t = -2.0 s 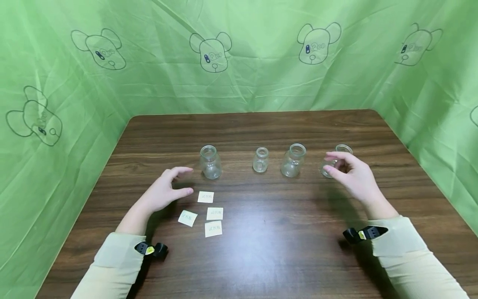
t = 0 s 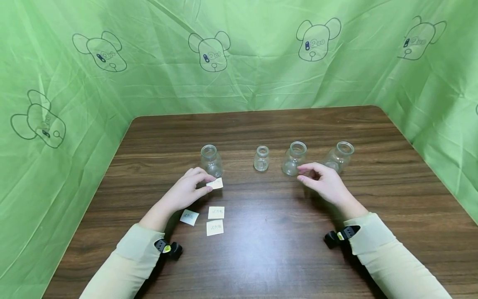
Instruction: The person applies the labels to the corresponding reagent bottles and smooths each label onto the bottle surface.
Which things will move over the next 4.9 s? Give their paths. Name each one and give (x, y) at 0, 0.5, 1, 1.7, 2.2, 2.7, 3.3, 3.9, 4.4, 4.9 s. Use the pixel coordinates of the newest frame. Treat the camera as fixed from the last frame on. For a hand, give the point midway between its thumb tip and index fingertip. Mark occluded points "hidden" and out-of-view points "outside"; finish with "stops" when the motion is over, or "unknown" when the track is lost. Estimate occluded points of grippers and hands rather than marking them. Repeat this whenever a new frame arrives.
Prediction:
white handwritten label: (215, 184) (229, 180) (245, 175) (252, 173) (254, 174) (253, 175) (252, 177) (246, 176) (241, 178) (234, 181)
pale label backing paper: hidden hidden hidden hidden hidden hidden hidden (257, 177) (272, 178) (294, 179)
left hand: (211, 185) (225, 182) (240, 178) (253, 175) (253, 176) (253, 178) (248, 178) (238, 179) (230, 180) (225, 181)
right hand: (299, 174) (274, 178) (256, 181) (255, 176) (256, 176) (256, 177) (256, 180) (264, 180) (280, 182) (304, 182)

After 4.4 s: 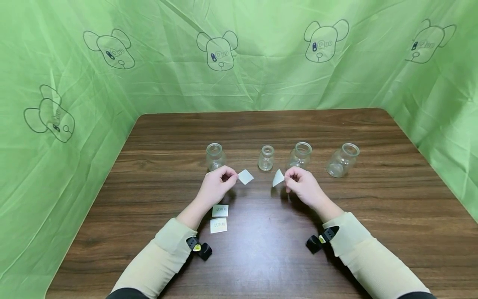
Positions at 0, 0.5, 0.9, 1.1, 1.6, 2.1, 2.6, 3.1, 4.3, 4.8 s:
white handwritten label: (246, 177) (239, 180) (233, 177) (230, 176) (227, 176) (227, 175) (231, 175) (236, 171) (235, 169) (231, 172)
pale label backing paper: (278, 178) (300, 179) (314, 183) (316, 185) (327, 190) stops
left hand: (235, 178) (230, 180) (224, 178) (221, 177) (218, 176) (217, 175) (221, 175) (227, 172) (233, 175) (222, 171)
right hand: (285, 182) (309, 183) (322, 186) (326, 188) (341, 193) (343, 193) (306, 180) (260, 176) (239, 168) (236, 171)

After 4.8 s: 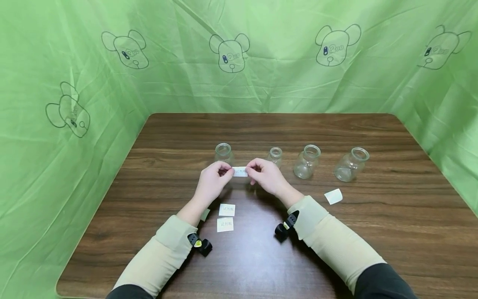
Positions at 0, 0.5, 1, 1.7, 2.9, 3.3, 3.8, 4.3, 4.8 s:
white handwritten label: (240, 172) (229, 172) (224, 173) stops
left hand: (231, 171) (221, 171) (216, 171) (214, 170) (215, 159) (218, 158) (214, 158) (219, 162) (215, 160)
right hand: (244, 171) (234, 173) (230, 174) (228, 172) (227, 159) (226, 159) (230, 159) (226, 161) (236, 160)

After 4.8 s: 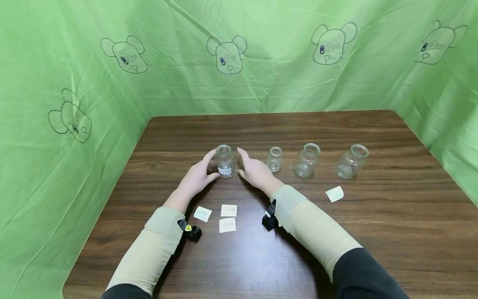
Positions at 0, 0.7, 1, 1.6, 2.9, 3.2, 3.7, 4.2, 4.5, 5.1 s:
white handwritten label: (229, 210) (229, 210) (228, 207) (232, 200) (235, 181) (236, 180) (241, 183) (247, 182) (253, 179) (266, 174)
left hand: (216, 162) (206, 172) (207, 175) (212, 181) (229, 185) (232, 185) (239, 184) (244, 185) stops
right hand: (236, 161) (227, 203) (226, 208) (231, 201) (237, 183) (238, 183) (241, 184) (246, 184) (255, 182) (273, 175)

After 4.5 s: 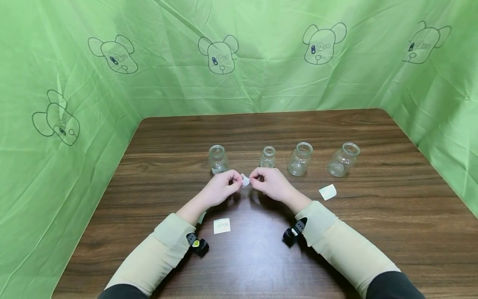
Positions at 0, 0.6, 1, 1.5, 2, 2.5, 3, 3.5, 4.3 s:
white handwritten label: (246, 179) (259, 173) (267, 169) (258, 155) (268, 152) (278, 154) (277, 159) (277, 162) (272, 166)
pale label backing paper: hidden (249, 177) (252, 177) (278, 189) (296, 200) stops
left hand: (240, 185) (240, 182) (244, 182) (272, 193) (287, 202) (282, 197) (281, 169) (277, 167) (265, 168)
right hand: (249, 182) (266, 175) (276, 170) (268, 156) (278, 153) (287, 155) (285, 161) (277, 169) (279, 166)

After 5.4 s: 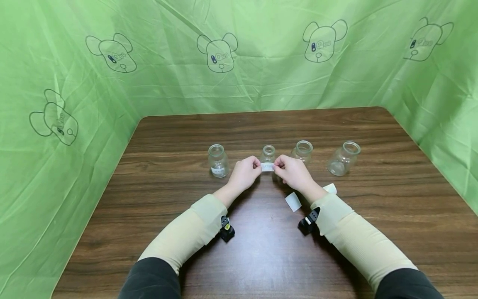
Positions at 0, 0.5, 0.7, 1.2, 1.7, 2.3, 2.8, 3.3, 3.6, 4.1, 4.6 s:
white handwritten label: (267, 167) (267, 165) (268, 165) (262, 167) (260, 169) (258, 170) stops
pale label backing paper: (294, 202) (294, 202) (294, 202) (294, 202) (294, 202) (294, 202) (294, 202) (294, 202) (294, 202) (294, 204) (312, 203)
small clear glass bottle: (268, 158) (268, 158) (268, 158) (262, 159) (259, 163) stops
left hand: (259, 168) (259, 165) (259, 162) (258, 162) (253, 163) (253, 165) (249, 164) (252, 163) (251, 164) (242, 174) (230, 186)
right hand: (274, 168) (275, 165) (274, 161) (267, 163) (266, 165) (265, 165) (264, 166) (264, 165) (267, 166) (272, 181) (290, 180)

